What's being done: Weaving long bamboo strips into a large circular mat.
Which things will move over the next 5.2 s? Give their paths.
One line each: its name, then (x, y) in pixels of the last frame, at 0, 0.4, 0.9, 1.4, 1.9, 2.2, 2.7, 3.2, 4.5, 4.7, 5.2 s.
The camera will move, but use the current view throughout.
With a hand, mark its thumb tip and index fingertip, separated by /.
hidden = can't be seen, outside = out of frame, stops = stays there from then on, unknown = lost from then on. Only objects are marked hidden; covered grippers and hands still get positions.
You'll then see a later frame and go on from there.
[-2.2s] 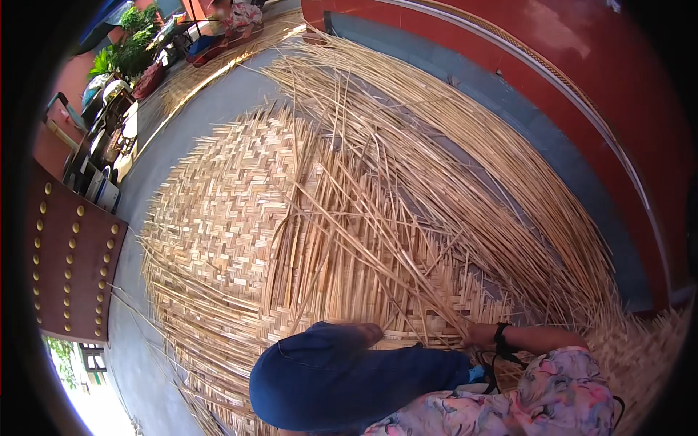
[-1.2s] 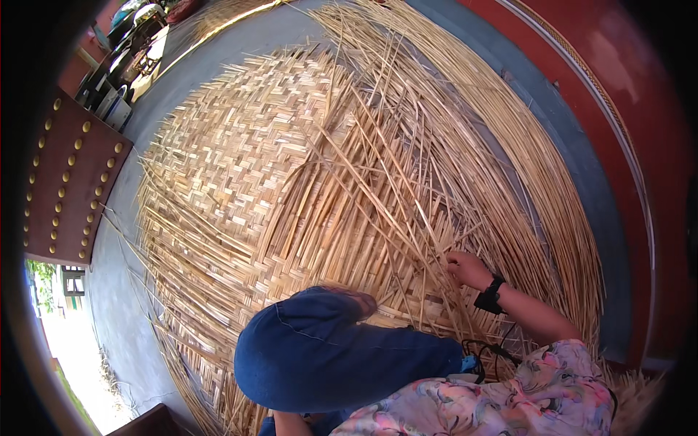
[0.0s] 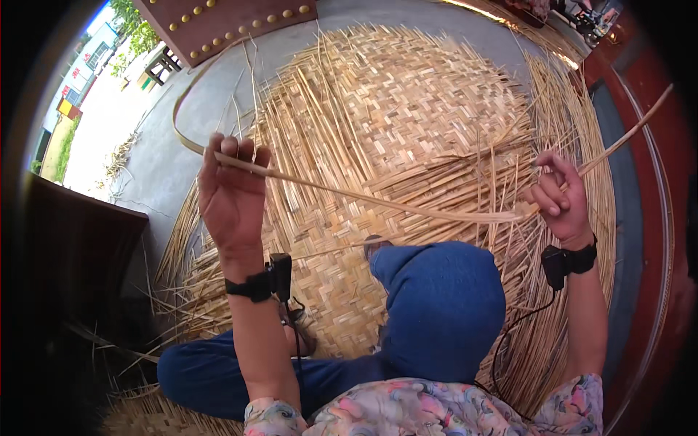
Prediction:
long flat bamboo strip: (349, 195) (362, 192) (342, 209) (334, 213) (392, 128) (372, 125) (372, 123) (307, 168) (319, 215) (314, 214) (380, 187)
left hand: (201, 146)/(219, 135) (313, 196)/(315, 195) (316, 211)/(320, 208) (302, 210)/(308, 208) (325, 169)/(326, 164) (335, 185)/(337, 183) (329, 165)/(339, 171) (282, 177)/(278, 174) (295, 233)/(295, 232) (285, 224)/(288, 225) (310, 177)/(317, 181)
right hand: (560, 151)/(542, 159) (444, 169)/(442, 154) (371, 200)/(369, 197) (368, 213)/(373, 203) (394, 167)/(393, 165) (380, 169)/(377, 172) (378, 167)/(376, 165) (381, 171)/(378, 173) (385, 188)/(384, 185) (392, 188)/(390, 182) (342, 208)/(343, 207)

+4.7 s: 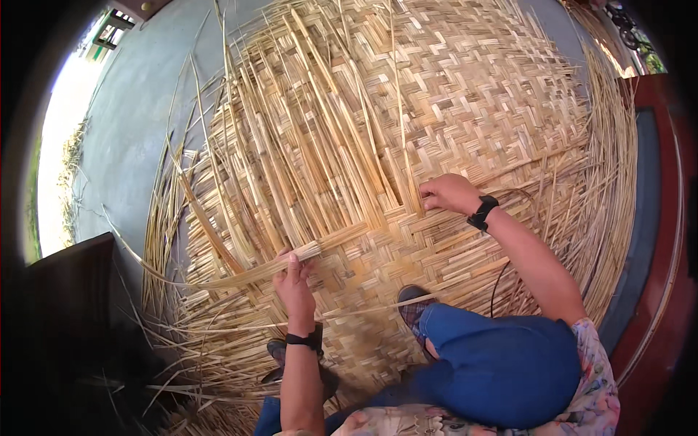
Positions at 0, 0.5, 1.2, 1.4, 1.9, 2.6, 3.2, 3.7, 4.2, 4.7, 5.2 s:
long flat bamboo strip: (322, 244) (421, 219) (364, 125) (346, 106) (327, 106) (348, 110) (314, 98) (264, 272) (271, 197) (318, 157) (301, 159)
left hand: (283, 258)/(284, 252) (317, 205)/(327, 205) (343, 223)/(342, 211) (337, 225)/(336, 219) (337, 227)/(349, 219) (358, 211)/(339, 167) (346, 220)/(341, 210) (294, 261)/(294, 254) (252, 235)/(262, 237) (265, 207)/(300, 207) (274, 227)/(266, 216)
right hand: (430, 208)/(427, 195) (364, 242)/(364, 237) (366, 237)/(371, 228) (370, 234)/(376, 224) (367, 231)/(368, 220) (368, 231)/(375, 220) (376, 240)/(369, 214) (375, 237)/(370, 206) (329, 249)/(342, 243) (333, 239)/(346, 237) (341, 243)/(332, 233)

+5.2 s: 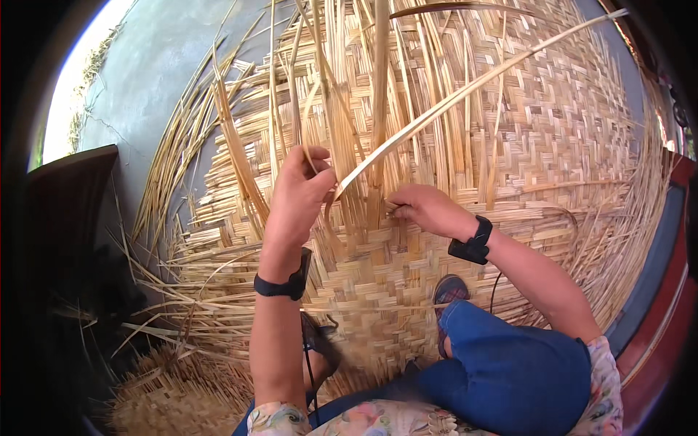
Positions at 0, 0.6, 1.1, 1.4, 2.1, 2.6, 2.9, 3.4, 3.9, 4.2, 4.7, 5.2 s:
long flat bamboo strip: (380, 109) (264, 256) (293, 183) (394, 219) (277, 222) (245, 253) (258, 193) (271, 189) (205, 250) (181, 281) (234, 223) (412, 208)
left hand: (341, 175)/(331, 160) (268, 230)/(275, 218) (296, 203)/(295, 197) (293, 197)/(291, 196) (265, 225)/(250, 213) (193, 259)/(193, 249) (226, 209)/(243, 204) (267, 223)/(266, 211) (236, 244)/(241, 243) (242, 246)/(248, 244) (237, 247)/(225, 236) (332, 224)/(326, 214)
right hand: (399, 213)/(390, 199) (334, 226)/(321, 213) (348, 241)/(343, 235) (359, 242)/(352, 237) (329, 229)/(316, 205) (293, 236)/(278, 224) (285, 232)/(293, 227) (282, 226)/(281, 217) (295, 217)/(283, 201) (366, 153)/(368, 144) (298, 64)/(322, 7) (504, 188)/(504, 181)

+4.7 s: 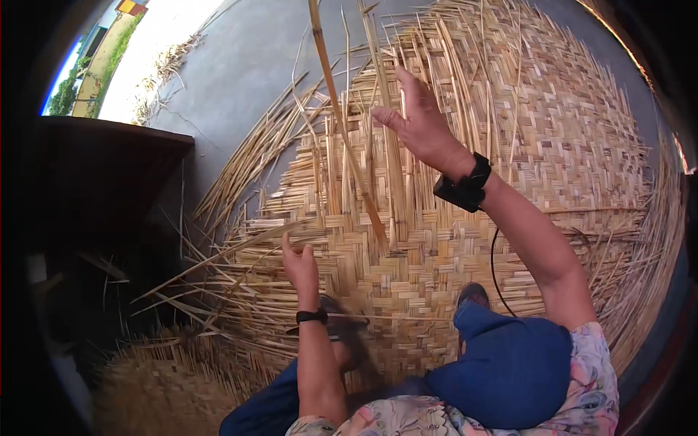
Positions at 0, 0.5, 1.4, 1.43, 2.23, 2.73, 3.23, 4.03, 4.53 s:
long flat bamboo strip: (300, 225) (442, 232) hidden hidden hidden hidden hidden hidden hidden
long narrow bamboo strip: hidden hidden hidden hidden (572, 307) (562, 339) (553, 362) (591, 408) (564, 406)
left hand: (296, 246)/(287, 236) (378, 239)/(374, 230) (443, 256)/(429, 225) (442, 256)/(429, 224) (415, 255)/(415, 231) (366, 273)/(359, 253) (400, 249)/(403, 231) outside/(542, 433) unknown
right hand: (375, 111)/(389, 78) (517, 218)/(517, 213) (493, 221)/(496, 219) (494, 221)/(497, 218) (534, 346)/(536, 336) (533, 371)/(527, 371) (491, 420)/(489, 418) outside (515, 424)/(521, 413)

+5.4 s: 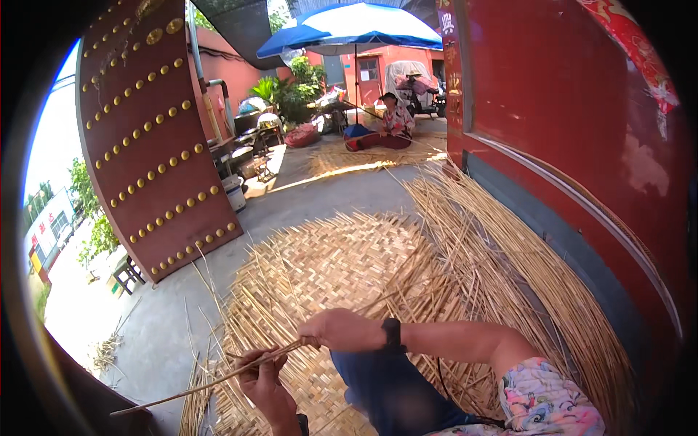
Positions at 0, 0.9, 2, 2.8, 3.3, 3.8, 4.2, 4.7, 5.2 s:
long narrow bamboo strip: (284, 351) (291, 359) (300, 341) (290, 337) (301, 295) (311, 319) (296, 319) (312, 333) (310, 350)
left hand: (265, 355)/(257, 351) (267, 361)/(249, 355) (245, 364)/(241, 351) (252, 349)/(248, 342) (293, 366)/(290, 367) (301, 368)/(298, 369) (304, 359)/(304, 357) (280, 339)/(298, 339) (286, 340)/(285, 340)
right hand: (311, 340)/(313, 339) (325, 362)/(327, 352) (341, 329)/(344, 327) (338, 314)/(338, 312) (318, 310)/(317, 310) (319, 330)/(323, 332) (312, 346)/(317, 347) (318, 334)/(317, 335) (318, 351)/(320, 354)

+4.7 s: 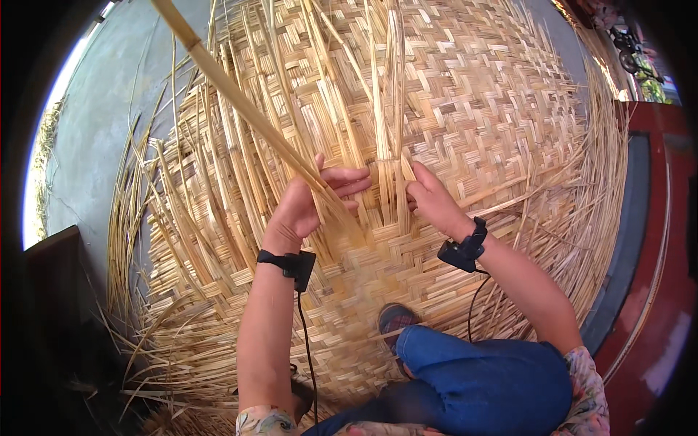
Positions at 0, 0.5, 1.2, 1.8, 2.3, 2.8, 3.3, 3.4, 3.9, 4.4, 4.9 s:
long narrow bamboo strip: (387, 161) (366, 195) (306, 228) (297, 241) (297, 245) (291, 246) (264, 266) (275, 288) (276, 313) (332, 162) (222, 209)
left hand: (320, 151)/(358, 168) (334, 162)/(327, 149) (293, 229)/(289, 221) (277, 243)/(281, 241) (278, 250)/(280, 244) (267, 262)/(261, 245) (245, 230)/(243, 232) (252, 228)/(252, 235) (238, 202)/(257, 206) (272, 196)/(293, 200) (235, 234)/(224, 220)
right hand: (403, 180)/(395, 168) (383, 211)/(378, 209) (409, 197)/(411, 195) (435, 192)/(434, 189) (423, 200)/(428, 197) (419, 201)/(423, 191) (320, 251)/(317, 244) (324, 253)/(319, 247) (326, 258)/(323, 251) (330, 237)/(331, 230) (319, 236)/(312, 232)

